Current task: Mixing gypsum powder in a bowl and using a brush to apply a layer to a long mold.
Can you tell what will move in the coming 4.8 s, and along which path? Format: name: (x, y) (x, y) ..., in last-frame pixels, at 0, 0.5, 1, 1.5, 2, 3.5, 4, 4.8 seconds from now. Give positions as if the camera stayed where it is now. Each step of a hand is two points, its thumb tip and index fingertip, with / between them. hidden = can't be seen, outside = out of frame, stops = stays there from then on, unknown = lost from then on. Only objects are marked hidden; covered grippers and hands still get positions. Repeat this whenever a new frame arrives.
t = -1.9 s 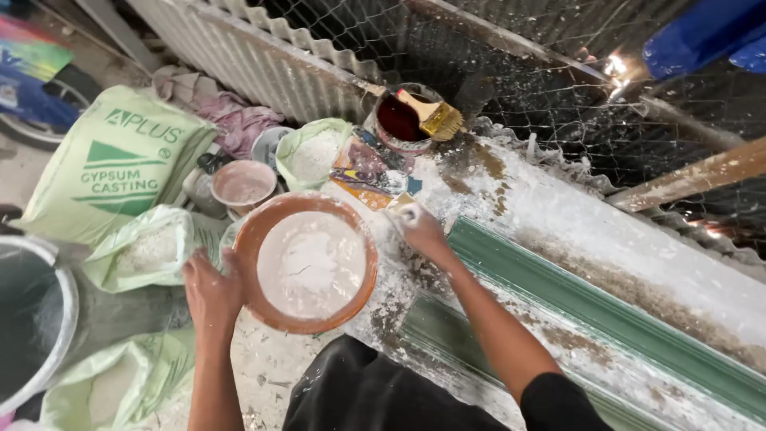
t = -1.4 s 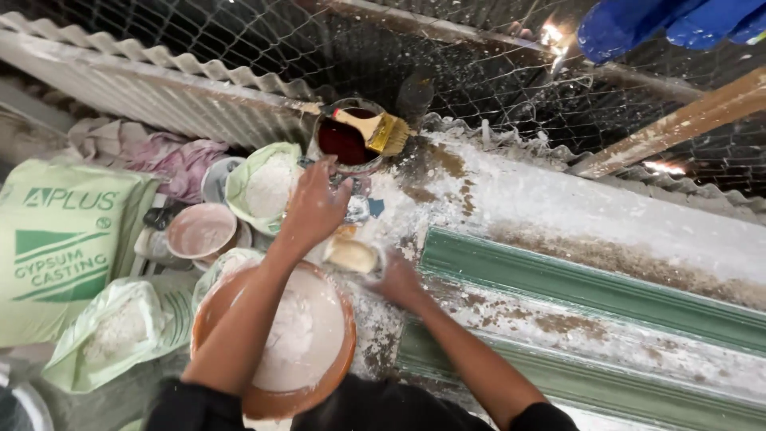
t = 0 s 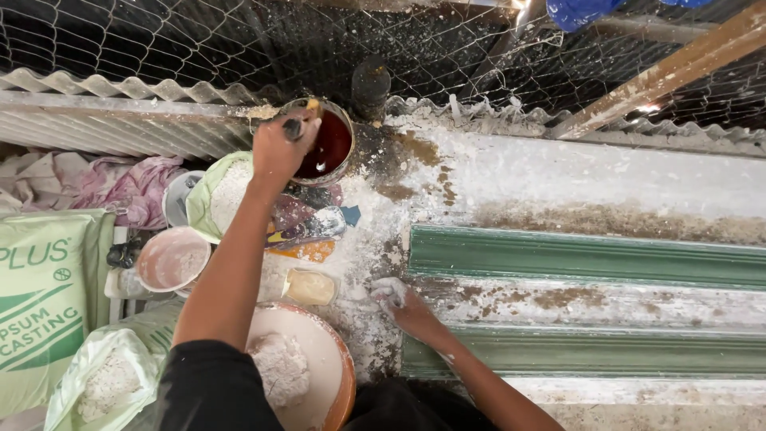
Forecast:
wide paintbrush with yellow ferrule: (302, 120) (308, 134) (355, 147) (547, 342) outside outside outside outside
left hand: (316, 123)/(310, 118) (313, 148)/(311, 138) (340, 135)/(334, 122) (526, 347)/(559, 352) outside outside outside outside
right hand: (383, 301)/(374, 287) (380, 300)/(372, 290) (510, 304)/(499, 292) (620, 407)/(607, 390) outside/(679, 403) outside outside outside

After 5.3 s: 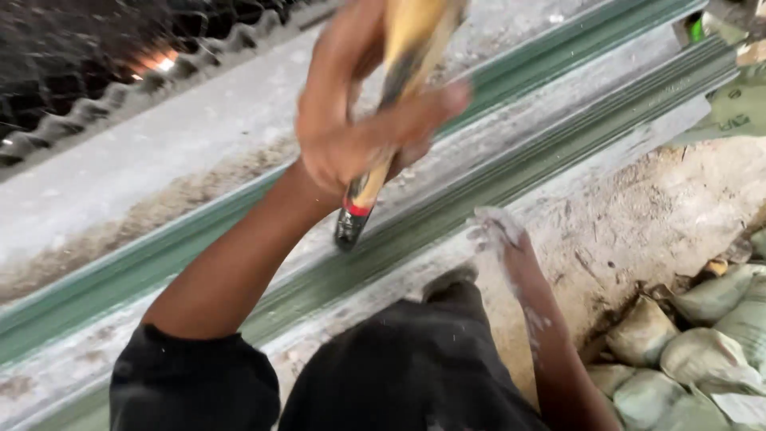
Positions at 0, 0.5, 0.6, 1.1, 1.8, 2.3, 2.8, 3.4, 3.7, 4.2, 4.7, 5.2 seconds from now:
wide paintbrush with yellow ferrule: (399, 90) (97, 236) (68, 249) outside outside outside outside outside outside outside (332, 327) (448, 257)
left hand: (443, 111)/(452, 41) (128, 234)/(88, 216) (88, 236)/(80, 234) outside outside outside outside outside outside outside (340, 322)/(334, 327) (458, 250)/(449, 255)
right hand: (488, 228)/(478, 214) (382, 357)/(380, 338) (381, 382)/(382, 362) outside/(298, 421) outside outside outside outside outside outside outside/(488, 415) (566, 374)/(550, 357)

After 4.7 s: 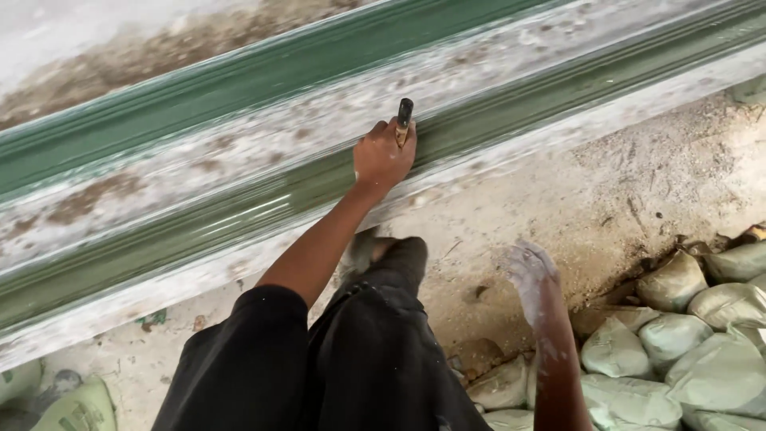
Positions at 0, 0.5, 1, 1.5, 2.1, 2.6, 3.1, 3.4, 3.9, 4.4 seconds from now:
wide paintbrush with yellow ferrule: (401, 132) (515, 86) (598, 42) outside outside (677, 7) (405, 125) (329, 174) (208, 225) (39, 289)
left hand: (411, 125)/(401, 134) (528, 76)/(514, 87) (611, 28)/(595, 44) outside outside outside (411, 120)/(393, 122) (332, 169)/(322, 180) (213, 217)/(197, 224) (44, 281)/(34, 290)
right hand: (525, 258)/(520, 241) (602, 200)/(583, 195) (684, 128)/(658, 128) (713, 70)/(702, 67) (745, 45)/(732, 44) outside/(763, 2) (519, 122)/(507, 122) (447, 162)/(438, 165) (338, 203)/(335, 205) (250, 236)/(248, 237)

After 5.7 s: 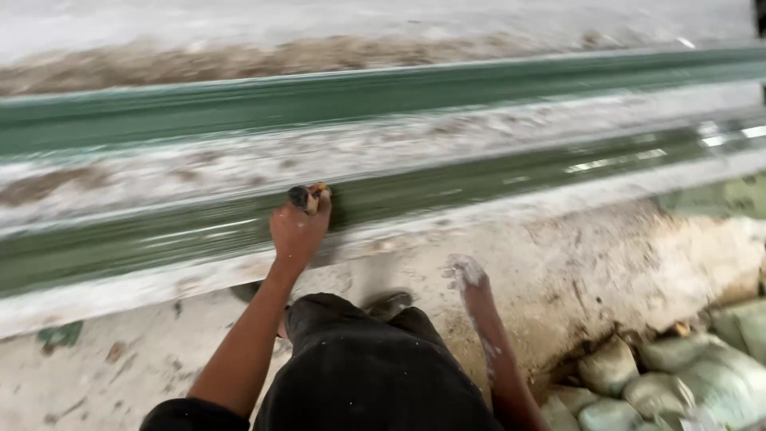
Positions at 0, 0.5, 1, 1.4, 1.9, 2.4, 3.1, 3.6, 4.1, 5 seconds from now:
wide paintbrush with yellow ferrule: (311, 199) (478, 195) (618, 172) (715, 130) outside (622, 238) outside outside outside outside
left hand: (324, 194)/(316, 193) (490, 183)/(479, 182) (627, 160)/(619, 158) (727, 121)/(718, 115) outside (634, 221)/(607, 216) outside outside outside outside
right hand: (457, 270)/(450, 261) (569, 247)/(558, 237) (687, 221)/(673, 215) (730, 193)/(713, 187) outside (715, 154)/(691, 157) (543, 345)/(521, 344) (303, 262)/(289, 262) (224, 222)/(251, 211) (243, 197)/(278, 173)

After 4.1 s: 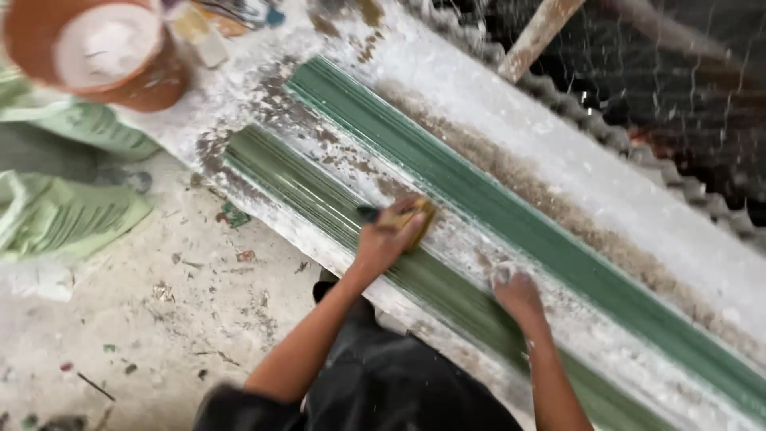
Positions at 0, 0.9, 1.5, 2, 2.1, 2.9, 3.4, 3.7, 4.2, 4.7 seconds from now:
wide paintbrush with yellow ferrule: (399, 220) (295, 65) (480, 152) (598, 217) (624, 229) outside outside outside outside outside
left hand: (420, 221)/(414, 203) (303, 75)/(302, 63) (480, 159)/(475, 156) (612, 228)/(607, 218) (635, 245)/(629, 235) outside outside outside outside outside
right hand: (494, 276)/(510, 282) (506, 262)/(546, 269) (491, 246)/(524, 255) (537, 290)/(549, 287) (582, 325)/(589, 318) outside outside outside outside outside

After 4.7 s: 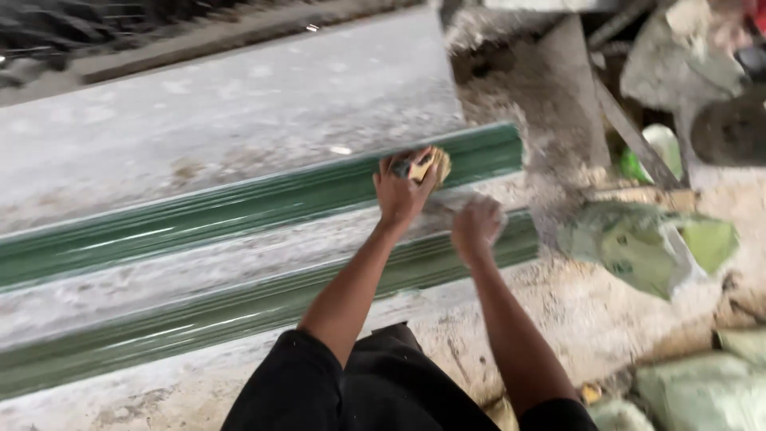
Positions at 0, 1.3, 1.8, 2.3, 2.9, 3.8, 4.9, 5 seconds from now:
wide paintbrush with yellow ferrule: (421, 168) outside outside outside outside outside (350, 120) (404, 109)
left hand: (435, 168)/(428, 148) outside outside outside outside outside (360, 122)/(356, 122) (413, 107)/(408, 113)
right hand: (459, 210)/(476, 198) outside outside outside outside (20, 325)/(27, 311) (446, 257)/(448, 244) (471, 245)/(472, 233)

